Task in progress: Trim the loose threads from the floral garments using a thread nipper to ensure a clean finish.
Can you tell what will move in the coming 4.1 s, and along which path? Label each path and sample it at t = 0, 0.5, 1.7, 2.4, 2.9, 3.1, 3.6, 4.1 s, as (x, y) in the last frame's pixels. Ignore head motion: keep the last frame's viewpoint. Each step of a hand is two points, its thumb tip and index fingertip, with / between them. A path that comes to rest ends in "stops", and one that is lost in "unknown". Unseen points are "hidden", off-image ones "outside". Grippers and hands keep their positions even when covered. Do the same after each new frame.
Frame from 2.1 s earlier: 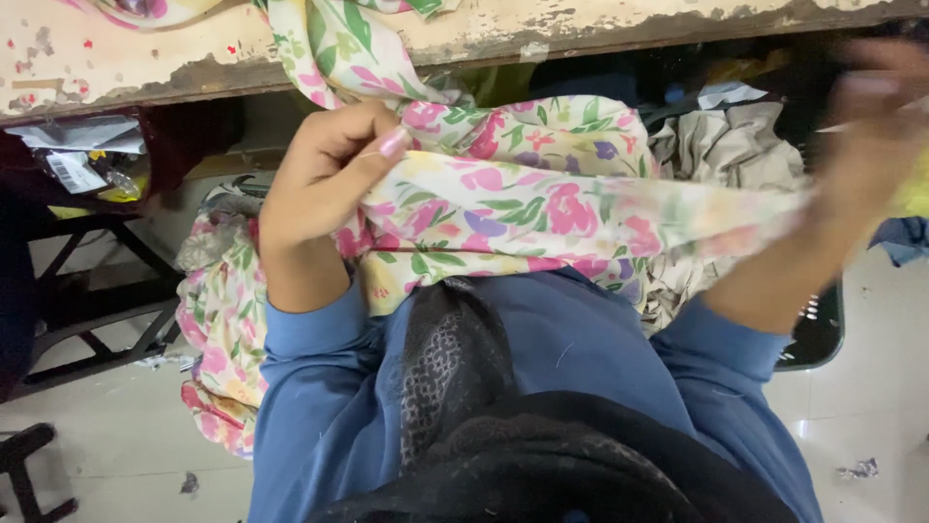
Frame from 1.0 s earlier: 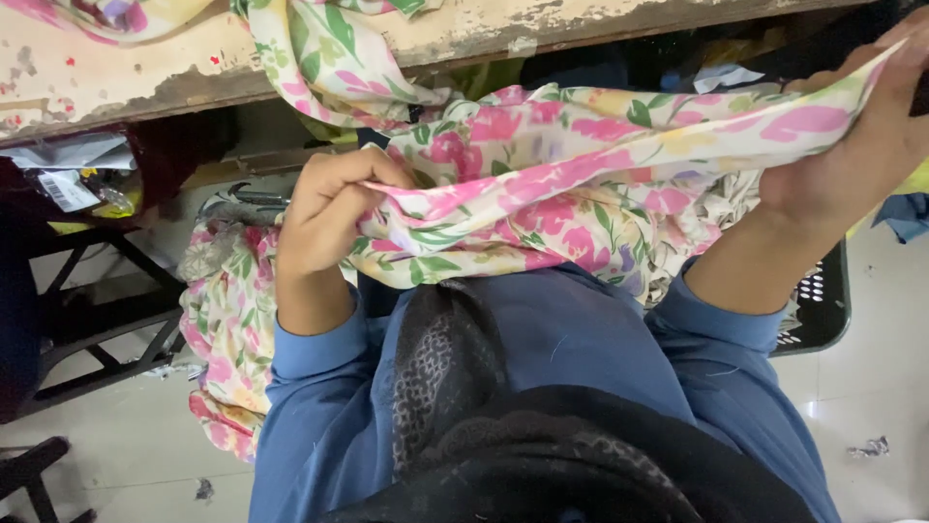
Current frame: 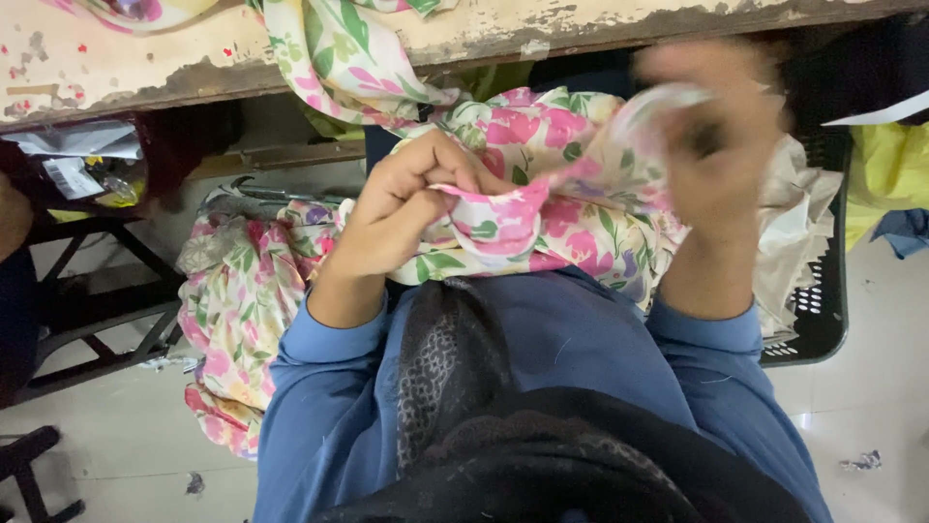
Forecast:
floral garment: (544, 182) (541, 187) (526, 144) (530, 218) (540, 178) (549, 177) (541, 149) (528, 179)
green-handled thread nipper: (704, 141) (684, 169) (632, 164) (565, 155) (685, 158) (694, 147) (679, 171) (593, 166)
left hand: (452, 190)/(476, 191) (462, 177)/(479, 159) (521, 211)/(549, 194) (520, 215)/(524, 131) (488, 168)/(487, 157) (484, 201)/(507, 170) (558, 206)/(579, 174) (527, 199)/(545, 178)
right hand: (663, 99)/(652, 78) (632, 148)/(622, 149) (556, 170)/(565, 159) (541, 173)/(505, 127) (641, 124)/(627, 133) (648, 112)/(642, 114) (626, 158)/(625, 145) (600, 181)/(573, 191)

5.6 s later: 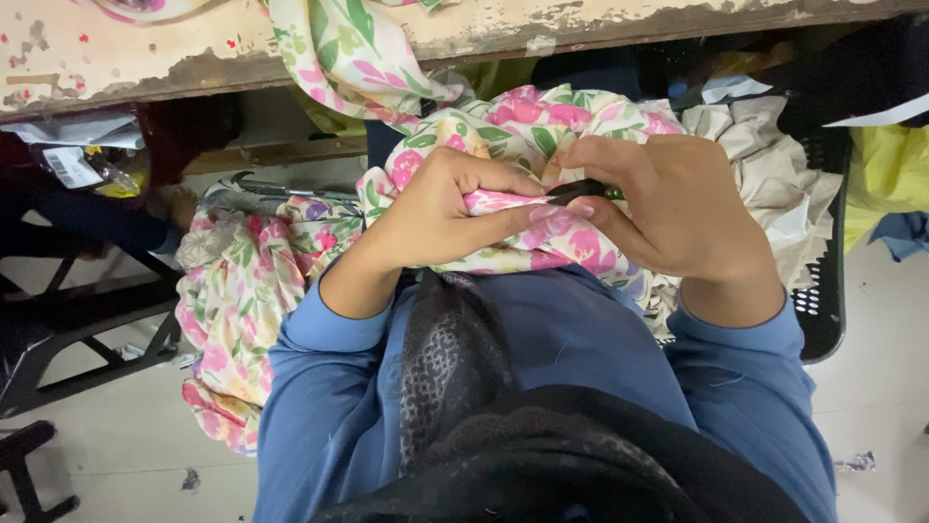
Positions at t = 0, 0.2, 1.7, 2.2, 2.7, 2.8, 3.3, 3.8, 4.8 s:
floral garment: (515, 153) (515, 152) (530, 183) (619, 202) (582, 179) (580, 185) (557, 186) (589, 161) (571, 158)
green-handled thread nipper: (585, 190) (578, 190) hidden (868, 166) (839, 185) (844, 191) (689, 199) (702, 198) (643, 186)
left hand: (545, 213)/(560, 204) (545, 214)/(559, 206) (124, 137)/(144, 181) (615, 175)/(653, 136) (478, 172)/(473, 197) (398, 170)/(387, 201) (603, 194)/(617, 173) (590, 202)/(603, 172) (585, 204)/(593, 191)
right hand: (573, 202)/(559, 164) (568, 202)/(554, 174) outside/(894, 158) (819, 130)/(816, 126) (794, 154)/(792, 141) (803, 156)/(790, 144) (644, 178)/(631, 183) (654, 181)/(649, 171) (600, 210)/(610, 163)

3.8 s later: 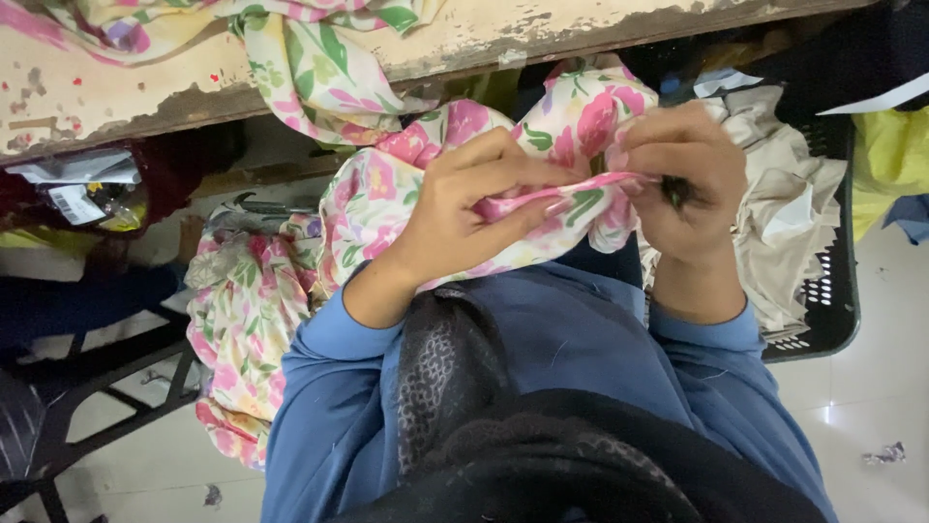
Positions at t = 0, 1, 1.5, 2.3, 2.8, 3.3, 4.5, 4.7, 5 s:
floral garment: (559, 160) (541, 158) (551, 184) (532, 177) (506, 181) (526, 163) (527, 164) (519, 155) (525, 154)
green-handled thread nipper: (675, 190) (616, 181) (907, 132) (765, 133) (666, 133) (859, 108) (597, 150) (578, 162) (600, 168)
left hand: (560, 201)/(571, 170) (557, 204)/(563, 190) (322, 210)/(319, 218) (391, 182)/(405, 189) (400, 148)/(427, 145) (338, 184)/(357, 205) (510, 192)/(448, 177) (524, 208)/(465, 195) (529, 213)/(473, 190)
right hand: (625, 176)/(622, 167) (576, 208)/(583, 160) (872, 107)/(829, 127) (868, 59)/(862, 57) (620, 137)/(606, 122) (801, 101)/(790, 102) (605, 178)/(597, 115) (575, 200)/(564, 149) (592, 186)/(569, 164)

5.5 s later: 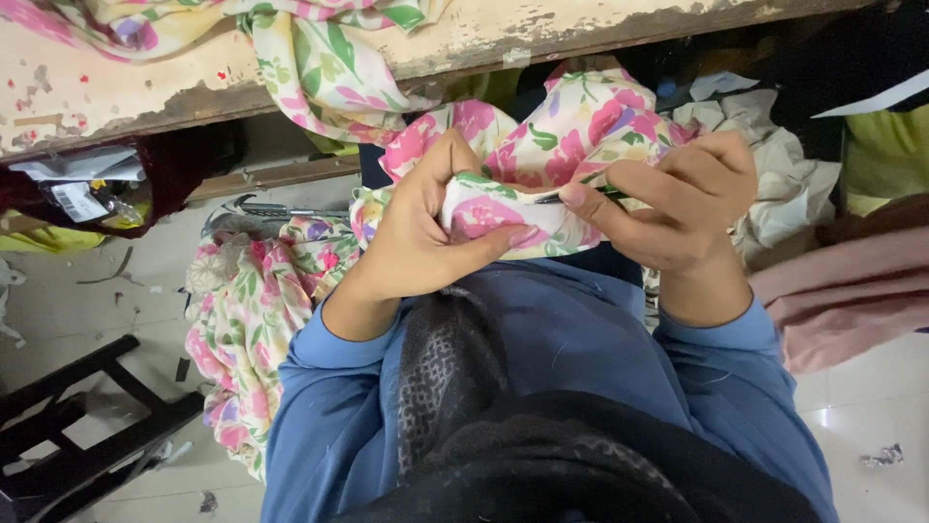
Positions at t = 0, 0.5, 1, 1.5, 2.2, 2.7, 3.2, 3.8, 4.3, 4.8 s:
green-handled thread nipper: (595, 190) (593, 188) (595, 198) (657, 177) (583, 183) (620, 183) (591, 184) (588, 185) (660, 190) (600, 170)
left hand: (520, 220)/(466, 202) (521, 214)/(484, 203) (522, 217)/(482, 208) (515, 206)/(458, 210) (522, 207)/(461, 206) (524, 212)/(467, 205) (513, 208)/(448, 207) (516, 211)/(455, 209) (521, 211)/(443, 209) (516, 203)/(447, 204)
right hand: (574, 187)/(577, 196) (565, 214)/(562, 180) (579, 191)/(566, 197) (606, 146)/(609, 164) (583, 194)/(566, 184) (578, 186)/(582, 163) (587, 197)/(568, 175) (574, 187)/(573, 192) (609, 179)/(603, 177) (586, 205)/(573, 157)

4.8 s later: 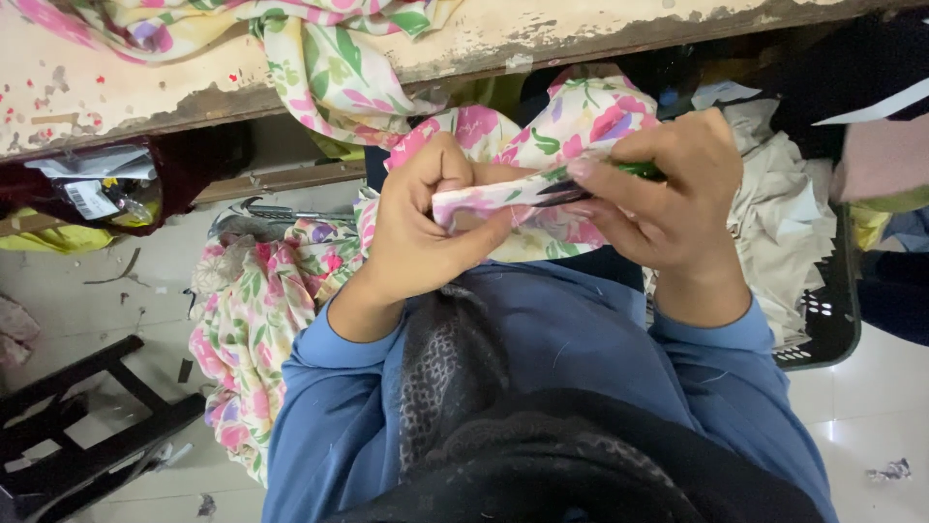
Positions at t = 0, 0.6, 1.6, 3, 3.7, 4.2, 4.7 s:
floral garment: (523, 160) (521, 161) (509, 167) (526, 169) (560, 174) (564, 177) (538, 188)
green-handled thread nipper: (602, 179) (608, 193) (591, 186) (614, 224) (844, 150) (852, 151) (858, 152)
left hand: (520, 209)/(453, 210) (521, 233)/(455, 214) (518, 216)/(458, 215) (495, 206)/(486, 215) (449, 211)/(459, 211) (345, 137)/(346, 129) (285, 191)/(291, 176)
right hand: (588, 213)/(576, 166) (584, 182)/(582, 197) (567, 214)/(575, 171) (578, 187)/(558, 186) (779, 129)/(767, 135) (801, 232)/(917, 182) (742, 129)/(787, 113)

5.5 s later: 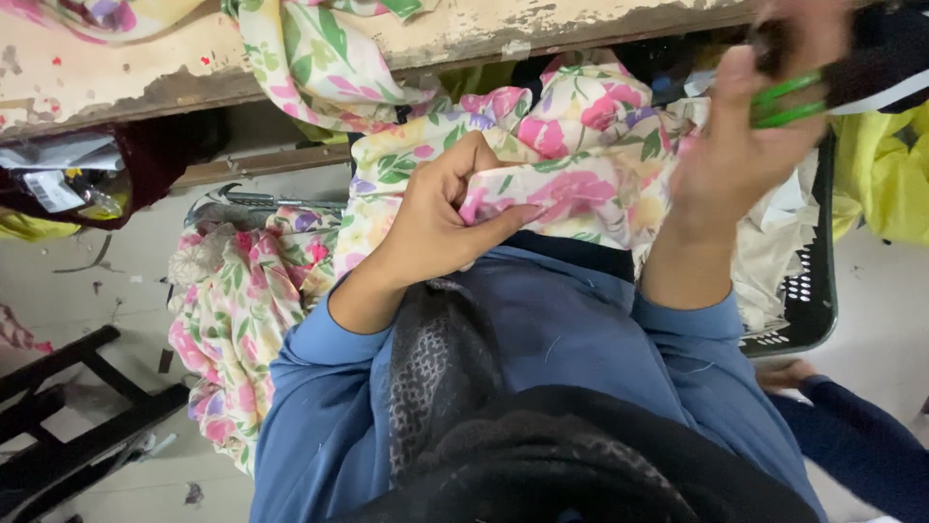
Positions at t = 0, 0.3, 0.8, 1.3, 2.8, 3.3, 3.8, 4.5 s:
floral garment: (530, 160) (523, 162) (532, 163) (545, 166) (532, 164) (532, 161) (543, 150) (508, 140)
green-handled thread nipper: (784, 87) (649, 170) (838, 100) (829, 95) hidden (712, 138) (734, 124) (551, 188)
left hand: (534, 209)/(489, 200) (541, 210)/(505, 204) (519, 218)/(479, 205) (507, 207)/(446, 190) (402, 187)/(444, 186) (402, 186)/(397, 193) (408, 147)/(403, 132) (493, 180)/(444, 122)
right hand: (736, 68)/(745, 65) (607, 153)/(615, 145) (789, 56)/(817, 45) (777, 59)/(813, 46) (885, 116)/(869, 121) (657, 139)/(651, 130) (689, 121)/(678, 126) (506, 186)/(505, 173)

